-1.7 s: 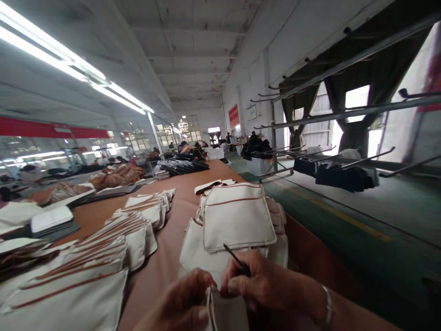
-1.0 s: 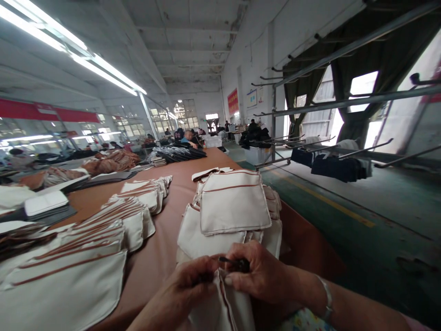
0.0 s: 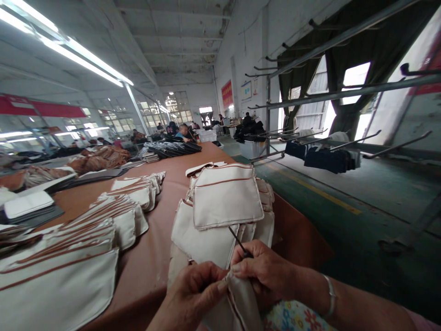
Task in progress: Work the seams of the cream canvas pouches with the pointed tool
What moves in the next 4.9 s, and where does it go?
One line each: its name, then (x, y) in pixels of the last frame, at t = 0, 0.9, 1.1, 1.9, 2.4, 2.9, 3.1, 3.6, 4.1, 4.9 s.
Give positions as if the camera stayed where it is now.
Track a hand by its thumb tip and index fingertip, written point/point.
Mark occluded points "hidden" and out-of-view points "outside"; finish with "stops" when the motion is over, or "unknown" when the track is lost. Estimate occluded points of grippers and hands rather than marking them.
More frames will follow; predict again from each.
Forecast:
dark pointed metal tool: (241, 245) (239, 252) (239, 252) (240, 261) (241, 267) (256, 259) (253, 245) (230, 245) (251, 225) (246, 244)
cream canvas pouch with brown trim: (236, 307) (239, 310) (240, 311) (242, 317) (246, 313) (239, 309) (233, 302) (240, 300) (249, 297) (232, 308)
left hand: (230, 279)/(228, 293) (232, 279)/(226, 290) (240, 280)/(234, 292) (238, 285)/(231, 299) (240, 286)/(236, 304) (220, 300)/(216, 316) (218, 297)/(208, 317) (230, 287)/(220, 302) (191, 322)/(185, 322) (227, 294)/(224, 292)
right hand: (233, 272)/(237, 273) (236, 283)/(235, 280) (235, 281)/(233, 280) (249, 293)/(244, 294) (240, 290)/(252, 293) (247, 286)/(252, 287) (246, 271)/(250, 272) (231, 267)/(236, 269) (246, 249)/(249, 250) (239, 280)/(241, 272)

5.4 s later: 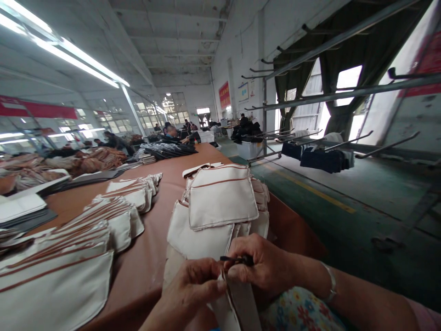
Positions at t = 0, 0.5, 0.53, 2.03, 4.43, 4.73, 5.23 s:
dark pointed metal tool: (236, 260) (237, 262) (236, 263) (246, 239) (255, 273) (247, 302) (247, 301)
cream canvas pouch with brown trim: (234, 303) (238, 304) (239, 304) (247, 306) (240, 314) (239, 319) (240, 327)
left hand: (228, 284)/(229, 288) (232, 282)/(231, 287) (233, 282)/(231, 286) (239, 293)/(240, 292) (232, 297)/(225, 306) (234, 299)/(225, 307) unknown
right hand: (231, 276)/(227, 273) (235, 279)/(232, 273) (236, 280)/(232, 274) (245, 257)/(241, 258) (255, 272)/(266, 296) (259, 309)/outside (253, 306)/outside

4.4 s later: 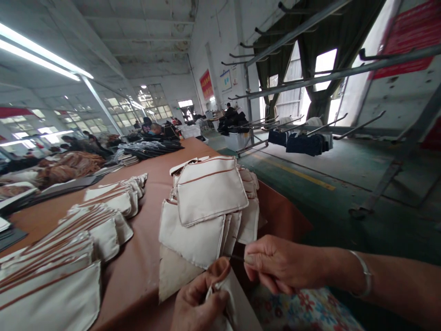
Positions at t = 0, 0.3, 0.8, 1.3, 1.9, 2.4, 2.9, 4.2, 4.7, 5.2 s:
dark pointed metal tool: (244, 261) (239, 289) (239, 288) (245, 299) (243, 271) (240, 282) (235, 291) (212, 248) (216, 239) (223, 260)
cream canvas pouch with brown trim: (233, 302) (232, 306) (233, 313) (235, 321) (230, 305) (234, 308) (234, 311) (225, 295) (224, 288) (227, 288)
right hand: (244, 260)/(255, 281) (250, 293)/(261, 314) (245, 292)/(255, 314) (254, 296)/(267, 316) (253, 276)/(262, 288) (249, 289)/(267, 296) (241, 301)/outside (218, 268)/(220, 268) (214, 273)/(216, 264) (220, 269)/(219, 274)

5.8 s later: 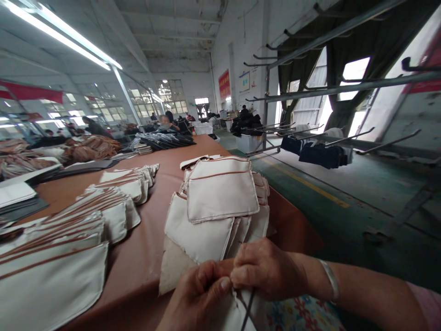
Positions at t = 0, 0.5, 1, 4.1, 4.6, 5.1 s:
dark pointed metal tool: (249, 305) (232, 269) (238, 257) hidden hidden (213, 254)
cream canvas pouch with brown trim: (243, 311) (244, 314) (242, 319) (219, 179) stops
cream canvas pouch with brown trim: (52, 286) (52, 286) (52, 286) (227, 230) (219, 256) (207, 292)
left hand: (231, 279)/(224, 293) (231, 281)/(230, 293) (231, 285)/(233, 314) (215, 237)/(210, 233) unknown

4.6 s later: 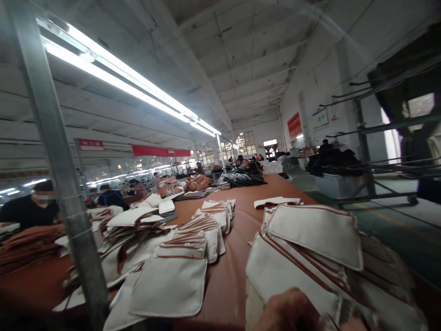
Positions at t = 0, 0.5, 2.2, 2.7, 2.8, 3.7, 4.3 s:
dark pointed metal tool: hidden (334, 307) outside (346, 304) (339, 305) (350, 310) (359, 313)
cream canvas pouch with brown trim: (344, 308) outside outside outside outside outside outside

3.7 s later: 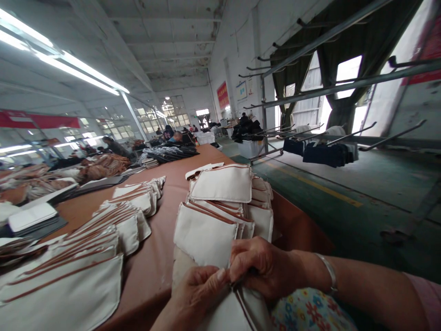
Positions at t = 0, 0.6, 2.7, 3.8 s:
dark pointed metal tool: (227, 249) (232, 249) (237, 238) (235, 261)
cream canvas pouch with brown trim: (238, 311) (244, 308) (208, 319) (242, 293)
left hand: (230, 269)/(225, 296) (234, 280)/(221, 303) (215, 322)/(222, 293) (241, 279)/(237, 289)
right hand: (240, 284)/(238, 288) (231, 276)/(235, 274) (223, 257)/(222, 259) (239, 271)/(238, 272)

